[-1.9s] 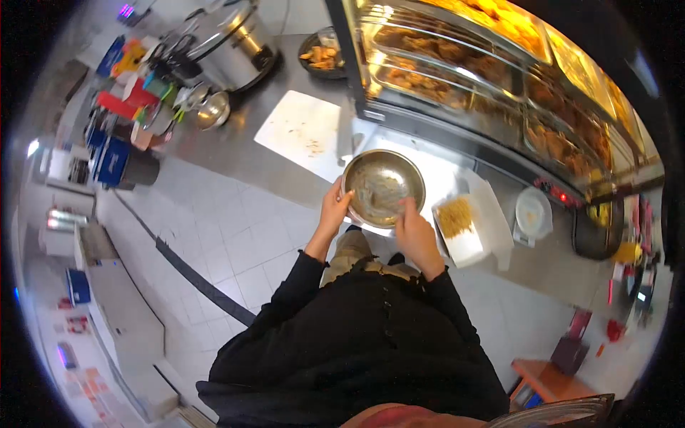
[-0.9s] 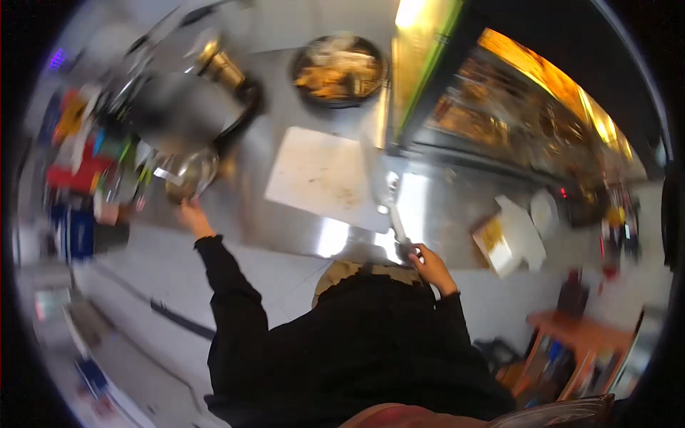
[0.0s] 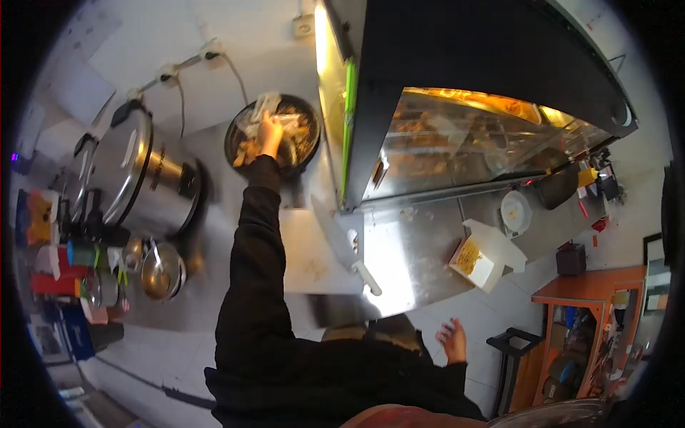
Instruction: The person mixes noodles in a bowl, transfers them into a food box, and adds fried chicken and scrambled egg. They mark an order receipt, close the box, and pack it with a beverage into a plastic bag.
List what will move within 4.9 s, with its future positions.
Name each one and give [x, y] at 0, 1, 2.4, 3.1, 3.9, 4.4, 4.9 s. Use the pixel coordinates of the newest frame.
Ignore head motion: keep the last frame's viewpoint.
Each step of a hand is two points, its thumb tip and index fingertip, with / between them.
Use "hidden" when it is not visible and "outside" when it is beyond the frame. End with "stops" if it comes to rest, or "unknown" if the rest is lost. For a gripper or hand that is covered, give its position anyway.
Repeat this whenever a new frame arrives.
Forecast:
paper food box: [479, 260] [479, 260] [477, 259] [478, 246] [475, 242] stops
clear plastic glove: [260, 113] [445, 247] [568, 180] [576, 216] [590, 192] [592, 189] [590, 180]
fried chicken piece: hidden hidden hidden [531, 196] [466, 233] stops
sliding glass door: hidden [541, 161] [518, 150] [506, 152] [491, 154] [483, 149] [531, 142]
left hand: [276, 115]/[267, 110] [420, 282]/[430, 276] [462, 262]/[458, 258] [471, 266]/[466, 262] [474, 263]/[465, 252] [471, 255]/[468, 238] [473, 253]/[468, 241]
right hand: [458, 320]/[450, 320] [458, 228]/[419, 211] [547, 163]/[555, 158] [562, 199]/[552, 192] [554, 169]/[555, 163] [551, 160]/[554, 162] [580, 161]/[580, 163]

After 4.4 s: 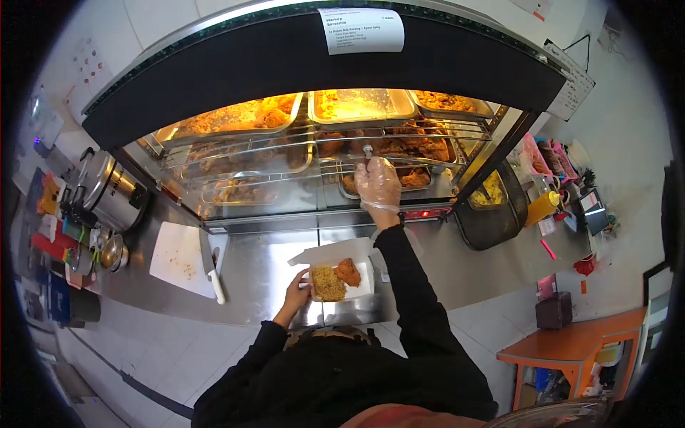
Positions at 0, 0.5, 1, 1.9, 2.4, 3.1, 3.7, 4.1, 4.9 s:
paper food box: [340, 278] [341, 278] [340, 277] [336, 276] [345, 279] [388, 323] [499, 281] [505, 269] [505, 269]
portion of noodles: [327, 284] [329, 283] [327, 280] [328, 283] [328, 283] [372, 319] [488, 280] [494, 273] [494, 273]
clear plastic glove: [379, 186] [460, 188] [439, 202] [167, 230] [163, 188] hidden hidden hidden hidden
fried chicken piece: [348, 272] [349, 273] [348, 272] [346, 271] [346, 271] [391, 323] [502, 281] [507, 267] [507, 267]
sliding glass door: [300, 171] [395, 158] [397, 155] [397, 155] [397, 155] [397, 155] [397, 155] hidden hidden
printed order receipt: [362, 31] [362, 31] [362, 31] [362, 31] [362, 31] [398, 48] [456, 247] hidden hidden
tinted food warmer lid: [492, 205] [492, 205] [492, 205] [492, 205] [492, 205] [492, 205] [492, 205] [492, 205] [522, 177]
left hand: [311, 287]/[309, 269] [313, 286]/[310, 272] [327, 296]/[308, 284] [153, 224]/[153, 226] [151, 181]/[151, 180] [429, 71]/[403, 37] [464, 242]/[460, 238] [461, 228]/[454, 237] [493, 209]/[490, 208]
right hand: [361, 167]/[370, 169] [457, 164]/[461, 168] [442, 188]/[450, 183] [376, 285]/[389, 283] [381, 289]/[385, 291] [425, 327]/[422, 324] [521, 276]/[516, 281] [531, 238]/[524, 239] [547, 205]/[543, 204]

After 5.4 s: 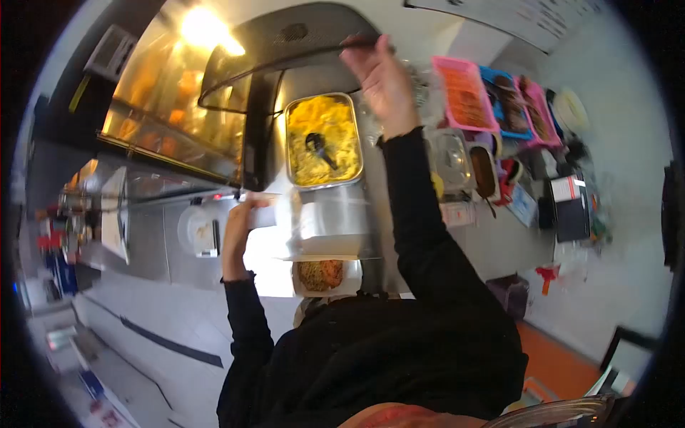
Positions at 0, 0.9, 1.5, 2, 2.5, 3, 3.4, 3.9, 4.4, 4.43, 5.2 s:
paper food box: [326, 275] [326, 275] [326, 275] [326, 275] [326, 275] [326, 275] [326, 275] [326, 275] [326, 275] [326, 275] [342, 278]
portion of noodles: [311, 275] [311, 275] [311, 275] [311, 275] [311, 275] [311, 275] [311, 275] [311, 275] [311, 275] [311, 275] [313, 259]
printed order receipt: [262, 216] [308, 198] [306, 200] [287, 218] [292, 214] [303, 212] [240, 202] [232, 207] [231, 233] [233, 235] [315, 248]
tinted food warmer lid: [291, 51] [311, 48] [311, 48] [311, 48] [311, 48] [311, 48] [310, 56] [279, 58] [310, 110] [309, 111] [312, 141]
black serving scoop: [319, 148] [299, 119] [311, 172] [353, 250] [354, 284] [335, 188] [314, 152] stops
portion of scrambled egg: hidden hidden [301, 171] [338, 245] [347, 289] [344, 284] stops
left hand: [248, 198]/[265, 208] [297, 182]/[305, 191] [297, 185]/[303, 193] [279, 214]/[286, 211] [285, 210]/[290, 210] [295, 203]/[300, 204] [226, 225]/[208, 188] [214, 240]/[188, 198] [208, 289]/[172, 240] [209, 293]/[173, 243] [299, 329]/[267, 265]
right hand: [387, 39]/[362, 41] [306, 129]/[296, 113] [310, 166]/[313, 172] [357, 254]/[347, 256] [355, 301]/[354, 285] [333, 201]/[330, 203] [306, 108]/[303, 98] [277, 63]/[279, 62] [336, 173]/[323, 172] [335, 179]/[322, 178] [335, 242]/[331, 225]

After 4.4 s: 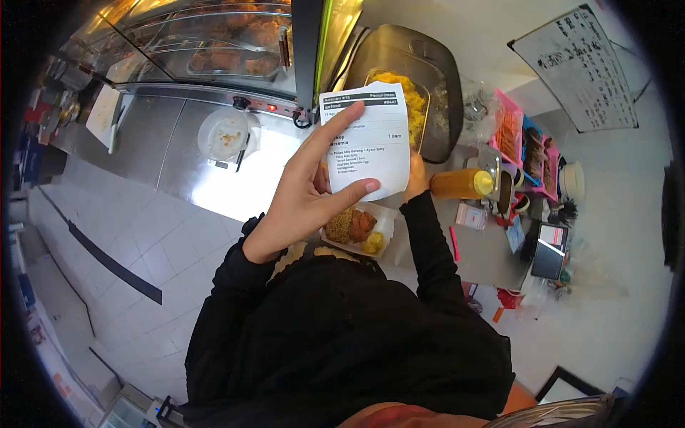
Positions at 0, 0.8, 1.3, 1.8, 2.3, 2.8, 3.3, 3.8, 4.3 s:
paper food box: [358, 229] [363, 238] [369, 199] [373, 206] stops
portion of noodles: [338, 226] [354, 208] [365, 195] [358, 199] stops
fried chicken piece: [363, 225] [361, 234] [373, 219] [385, 205] stops
printed order receipt: [366, 142] [468, 210] [535, 224] [508, 243] [434, 232] stops
tinted food warmer lid: [410, 78] [397, 103] stops
portion of scrambled egg: [372, 243] [373, 244] [379, 229] [384, 214] stops
pink highlighter: [454, 244] [454, 244] [457, 245] [460, 246] [468, 246] [449, 235] [467, 233] [450, 242] [447, 244]
pink highlighter cap: hidden hidden hidden [455, 259] [460, 262] [434, 241] [425, 234] [419, 230] [415, 228]
left hand: [375, 188]/[361, 108] [458, 250]/[471, 179] [529, 248]/[541, 203] [507, 262]/[510, 228] [430, 244]/[432, 226] [429, 245]/[427, 237] [430, 238]/[426, 231] [429, 244]/[424, 223] [429, 244]/[418, 224]
right hand: [410, 144]/[395, 138] [391, 198]/[394, 182] [472, 250]/[468, 237] [459, 240]/[456, 240] [470, 242]/[464, 237] [452, 227]/[449, 234] [478, 227]/[461, 228] [444, 236]/[444, 237] [439, 237]/[442, 240]

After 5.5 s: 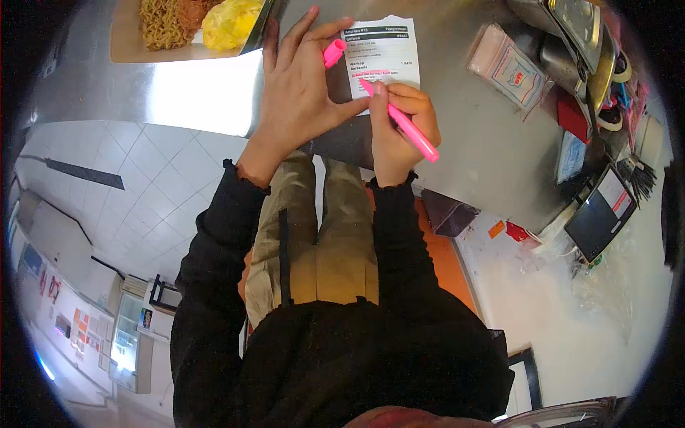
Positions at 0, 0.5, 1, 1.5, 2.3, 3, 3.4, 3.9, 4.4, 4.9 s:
paper food box: [189, 26] [189, 26] [189, 26] [189, 26] [189, 26] [189, 26] [182, 5] [173, 47] [205, 53] [198, 58]
portion of noodles: [162, 22] [162, 22] [162, 22] [162, 22] [162, 22] [162, 22] [162, 22] [185, 24] [215, 29] hidden
fried chicken piece: [195, 14] [195, 14] [195, 14] [195, 14] [195, 14] [195, 14] [195, 14] [177, 35] [161, 58] hidden
printed order receipt: [382, 64] [384, 67] [384, 70] [399, 74] [412, 76] [377, 150] [383, 168] [392, 195] stops
portion of scrambled egg: [231, 25] [231, 25] [231, 25] [231, 25] [231, 25] [231, 25] [231, 25] [176, 41] [129, 63] hidden
pink highlighter: [400, 120] [405, 125] [401, 130] [433, 95] [348, 96] [407, 39] [437, 38] stops
pink highlighter cap: [334, 52] [334, 52] [336, 52] [349, 60] [374, 70] [395, 81] [438, 79] stops
left hand: [372, 95]/[358, 22] [372, 97]/[361, 23] [372, 99]/[364, 23] [375, 102]/[348, 55] [371, 112]/[359, 44] [375, 118]/[348, 28] [138, 70]/[154, 63] [31, 143]/[57, 99] [95, 122]/[116, 90] [110, 54]/[114, 44]
right hand: [379, 88]/[389, 99] [385, 91]/[395, 105] [381, 94]/[392, 108] [429, 74]/[439, 87] [331, 84]/[335, 78] [373, 37]/[410, 25] unknown

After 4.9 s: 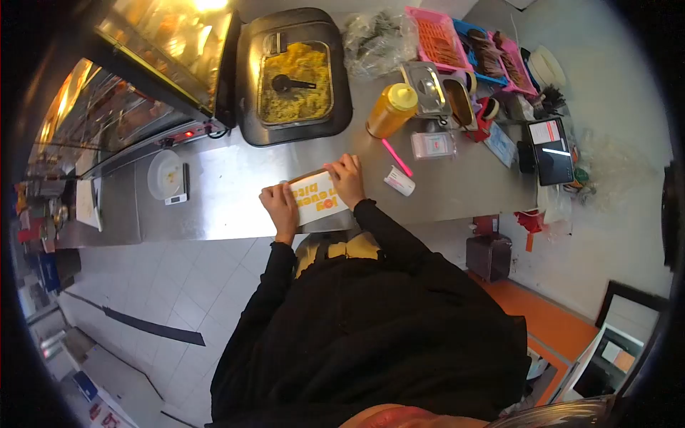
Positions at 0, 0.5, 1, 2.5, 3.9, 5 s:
paper food box: [317, 196] [324, 192] [365, 183] [395, 178] stops
printed order receipt: [399, 181] [399, 181] [479, 138] [397, 194] [364, 224] [390, 182]
left hand: [287, 187]/[285, 184] [314, 194]/[298, 184] [361, 190]/[350, 179] [385, 189]/[390, 183] [374, 193]/[360, 191] [408, 195]/[410, 176]
right hand: [325, 169]/[334, 172] [495, 148]/[499, 152] [488, 134]/[483, 134] [422, 172]/[415, 179] [468, 146]/[470, 149] [469, 142]/[466, 144]

